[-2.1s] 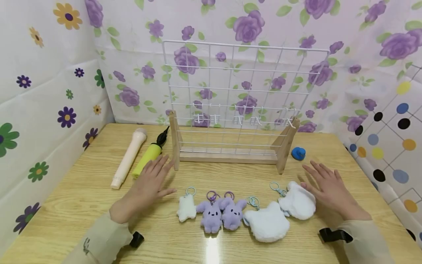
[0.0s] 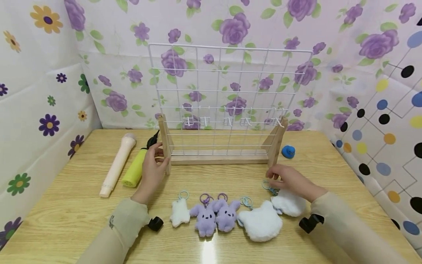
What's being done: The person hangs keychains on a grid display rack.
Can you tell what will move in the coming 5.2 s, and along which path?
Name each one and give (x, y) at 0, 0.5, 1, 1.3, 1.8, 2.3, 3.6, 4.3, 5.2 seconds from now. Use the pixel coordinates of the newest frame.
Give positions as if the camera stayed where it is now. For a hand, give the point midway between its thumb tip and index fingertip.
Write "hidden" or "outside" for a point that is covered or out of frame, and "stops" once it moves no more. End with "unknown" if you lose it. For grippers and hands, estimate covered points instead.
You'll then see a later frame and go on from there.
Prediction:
white plush keychain with blue ring: (289, 204) (285, 204) (287, 205) (287, 205) (289, 205) (292, 203) (281, 169) (277, 149) (272, 149)
right hand: (264, 179) (262, 184) (262, 183) (263, 184) (266, 185) (278, 177) (284, 147) (283, 128) (278, 128)

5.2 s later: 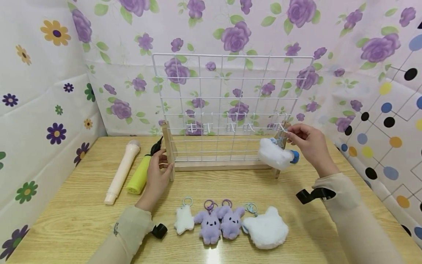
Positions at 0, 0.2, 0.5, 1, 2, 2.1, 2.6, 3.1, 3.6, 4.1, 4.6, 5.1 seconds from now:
right hand: (281, 132) (281, 131) (285, 128) (288, 135) (259, 185) (257, 189) (252, 201) (248, 204) (248, 205) (250, 206) (254, 206) (263, 200)

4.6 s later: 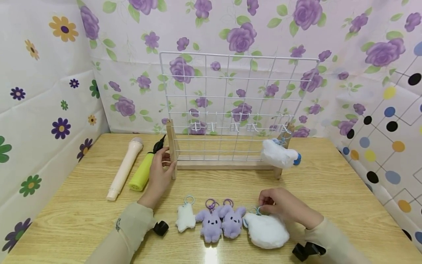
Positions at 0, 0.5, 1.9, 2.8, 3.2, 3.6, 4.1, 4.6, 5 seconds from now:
white plush keychain with blue ring: (267, 230) (267, 230) (260, 175) (253, 158) (251, 155) stops
right hand: (256, 206) (265, 200) (266, 152) (258, 133) (256, 132) (255, 133) (255, 131) (260, 130) (260, 137)

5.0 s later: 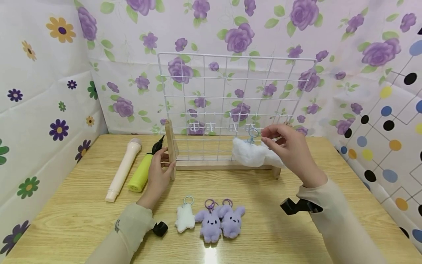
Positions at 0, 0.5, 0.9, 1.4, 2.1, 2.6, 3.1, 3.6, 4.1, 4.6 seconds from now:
right hand: (259, 137) (256, 150) (250, 163) (241, 178) (231, 195) (226, 200) (225, 200) (227, 201) stops

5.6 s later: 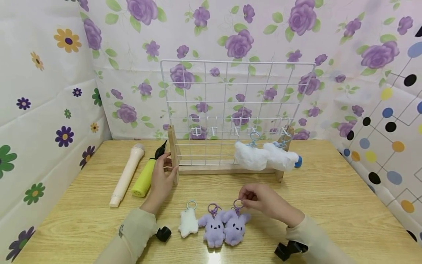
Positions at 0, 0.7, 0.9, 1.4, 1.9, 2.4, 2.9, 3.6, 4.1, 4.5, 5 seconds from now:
purple plush bunny keychain: (235, 227) (241, 198) (238, 189) (238, 163) (238, 155) (236, 155) stops
right hand: (238, 199) (241, 181) (240, 170) (241, 145) (240, 137) (238, 137) (238, 136) (240, 137) (237, 150) (230, 164) (221, 183)

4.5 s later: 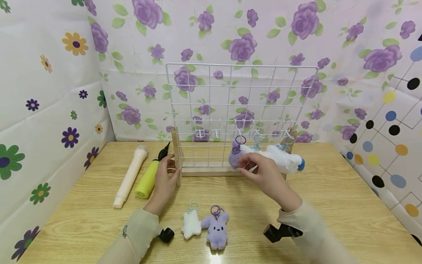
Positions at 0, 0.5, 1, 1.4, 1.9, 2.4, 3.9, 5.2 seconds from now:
purple plush bunny keychain: (217, 232) (217, 232) (217, 232) (217, 232) (217, 232) (217, 233) (216, 234) (218, 177)
right hand: (234, 166) (224, 184) (219, 198) (214, 205) (213, 208) (214, 208) (220, 204) (221, 156)

